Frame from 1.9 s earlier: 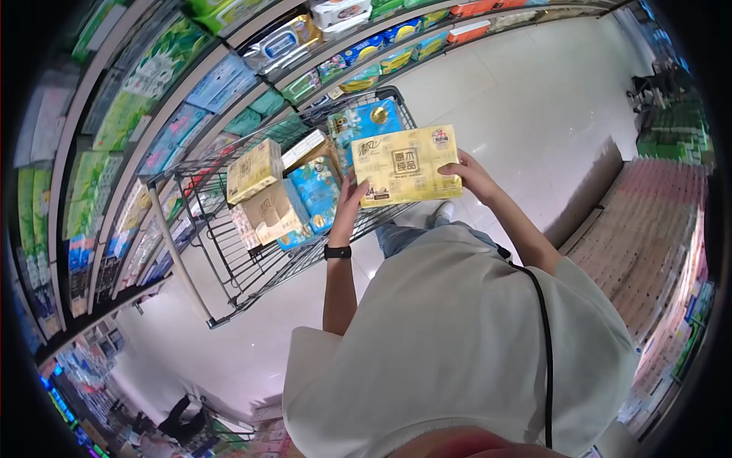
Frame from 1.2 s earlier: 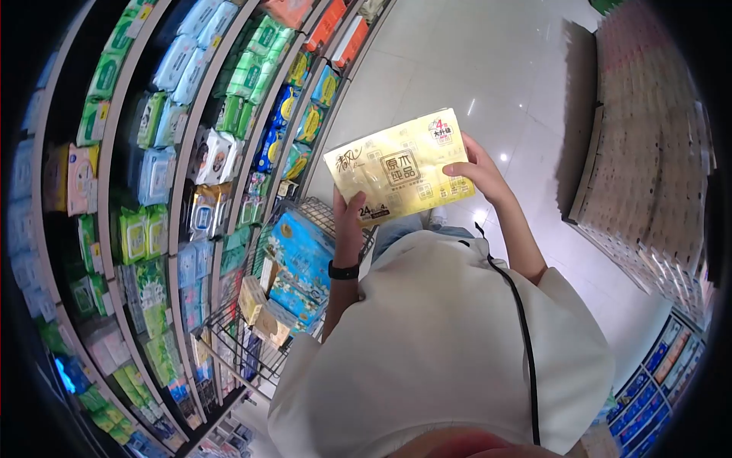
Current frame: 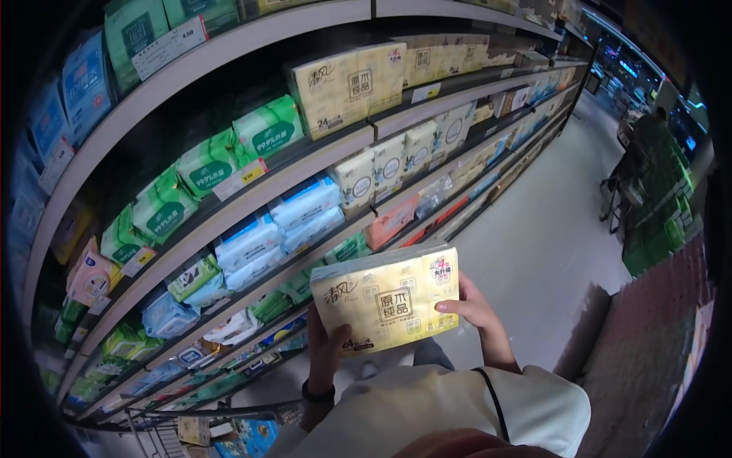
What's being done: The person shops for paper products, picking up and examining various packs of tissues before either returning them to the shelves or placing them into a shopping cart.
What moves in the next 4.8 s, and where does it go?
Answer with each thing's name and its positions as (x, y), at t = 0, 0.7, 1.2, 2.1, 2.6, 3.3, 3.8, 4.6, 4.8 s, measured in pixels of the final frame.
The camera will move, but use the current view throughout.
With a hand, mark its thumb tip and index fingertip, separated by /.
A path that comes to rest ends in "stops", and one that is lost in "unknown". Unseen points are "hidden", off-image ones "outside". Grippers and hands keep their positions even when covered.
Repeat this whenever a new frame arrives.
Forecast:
yellow tissue multipack: (387, 301) (490, 62) (448, 59) (444, 70) stops
left hand: (346, 325)/(325, 293) (461, 83)/(453, 56) (426, 73)/(419, 64) (454, 248)/(446, 253) (548, 394)/(545, 387) (515, 449)/(513, 446) outside outside outside
right hand: (437, 306)/(432, 265) (506, 79)/(506, 65) (468, 63)/(465, 57) (475, 117)/(473, 117) (488, 265)/(491, 266) (382, 451)/(385, 451) (426, 363)/(430, 361) outside outside

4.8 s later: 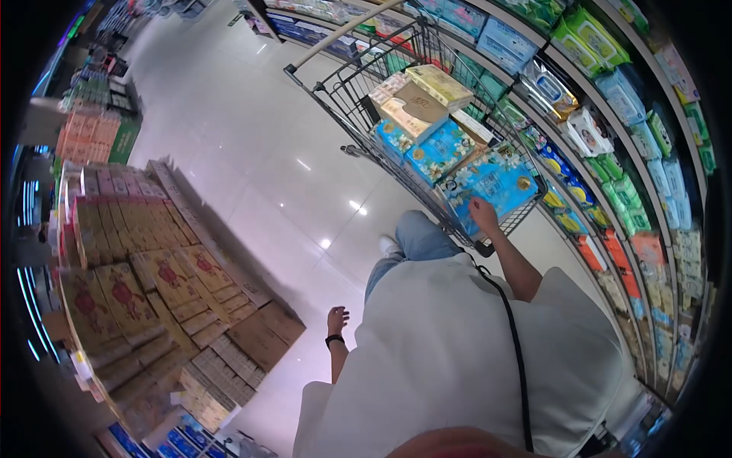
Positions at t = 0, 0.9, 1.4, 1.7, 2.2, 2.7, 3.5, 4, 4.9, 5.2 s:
yellow tissue multipack: (439, 87) (442, 85) (466, 129) (443, 218) (469, 285) (495, 307) (548, 321) (607, 361) hidden hidden
left hand: (342, 307)/(344, 306) (433, 74)/(431, 79) (434, 96)/(445, 98) (433, 190)/(436, 192) (483, 272)/(479, 274) (509, 298)/(500, 294) (558, 323)/(545, 307) (618, 360)/(615, 352) unknown
right hand: (472, 203)/(472, 208) (453, 84)/(451, 95) (470, 143)/(484, 150) (443, 246)/(451, 250) (457, 318)/(455, 320) (499, 343)/(492, 338) (565, 348)/(559, 342) (610, 384)/(607, 378) unknown

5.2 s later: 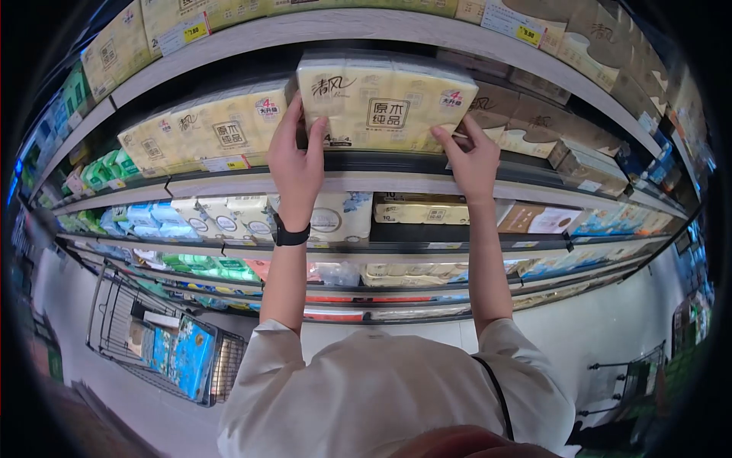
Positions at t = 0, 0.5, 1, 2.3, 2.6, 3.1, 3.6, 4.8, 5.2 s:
yellow tissue multipack: (387, 105) (374, 124) (367, 123) stops
brown and gold tissue pack: (140, 338) (140, 338) (140, 338) (140, 338) (140, 338) (140, 338) (140, 343) outside outside
metal shopping cart: (166, 343) (166, 343) (166, 343) (153, 360) (166, 350) (184, 348) stops
left hand: (321, 120)/(303, 101) (367, 214)/(360, 194) outside unknown
right hand: (435, 129)/(447, 113) (428, 147)/(444, 120) (383, 334)/(385, 337) (205, 404)/(212, 399) (204, 396)/(211, 397) (153, 352)/(157, 355) (140, 341)/(152, 347) outside outside

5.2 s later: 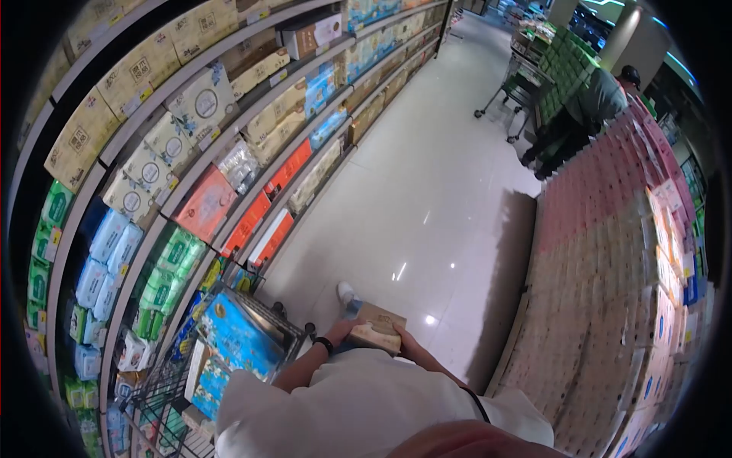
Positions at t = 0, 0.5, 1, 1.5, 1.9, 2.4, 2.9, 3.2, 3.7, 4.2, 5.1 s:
brown and gold tissue pack: (377, 327) (341, 198) (313, 58) outside outside stops
left hand: (363, 320)/(365, 324) (323, 196)/(324, 206) (303, 63)/(288, 46) (248, 3)/outside (258, 4)/outside (322, 180)/(317, 187) (452, 290)/(448, 288) (437, 275)/(435, 273) (423, 383)/(419, 379) (401, 426)/(405, 421) (200, 440)/(203, 431)
right hand: (393, 325)/(384, 331) (352, 183)/(351, 199) (330, 58)/(328, 59) outside outside (293, 15)/(292, 14) (367, 157)/(372, 155) (291, 211)/(297, 212) (289, 389)/(288, 388) (243, 385)/(243, 383) (176, 424)/(180, 417)

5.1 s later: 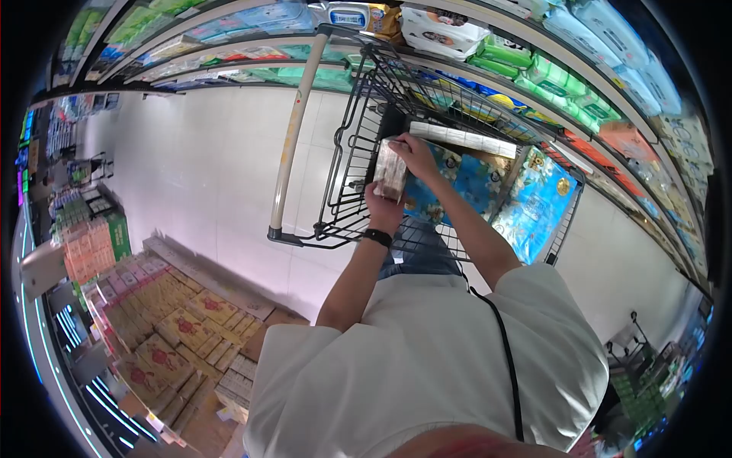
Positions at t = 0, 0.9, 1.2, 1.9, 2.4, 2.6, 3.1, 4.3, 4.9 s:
brown and gold tissue pack: (391, 169) (496, 363) (526, 395) (561, 361) (635, 328) (647, 315) (687, 294) hidden hidden
left hand: (375, 183)/(386, 177) (462, 375)/(485, 325) (544, 385)/(550, 366) (573, 359)/(565, 358) (643, 330)/(637, 323) (658, 320)/(657, 306) (691, 302)/(695, 289) unknown
right hand: (392, 147)/(398, 143) (499, 419)/(530, 399) (525, 451)/(547, 437) (565, 380)/(564, 374) (640, 345)/(636, 338) (649, 330)/(644, 321) (690, 309)/(689, 300) unknown

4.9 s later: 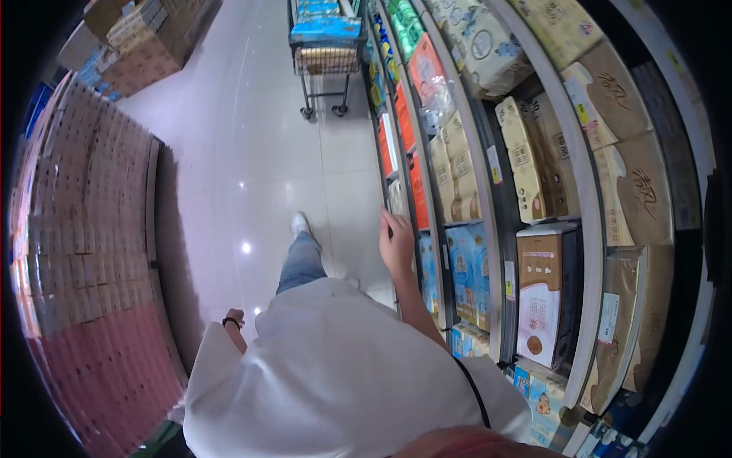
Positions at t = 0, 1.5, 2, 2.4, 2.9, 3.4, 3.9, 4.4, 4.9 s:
long flat gold tissue pack: (347, 8) (347, 8) (347, 8) (347, 8) (346, 7) outside outside outside (207, 53)
left hand: (245, 310)/(246, 314) (202, 93)/(204, 97) (210, 61)/(212, 64) outside outside outside outside outside (239, 38)/(235, 43)
right hand: (385, 220)/(384, 209) (294, 43)/(296, 52) (287, 59)/(287, 66) (321, 11)/(319, 15) (343, 11)/(355, 13) (342, 2)/(355, 2) outside outside/(205, 11) (177, 59)/(179, 69)

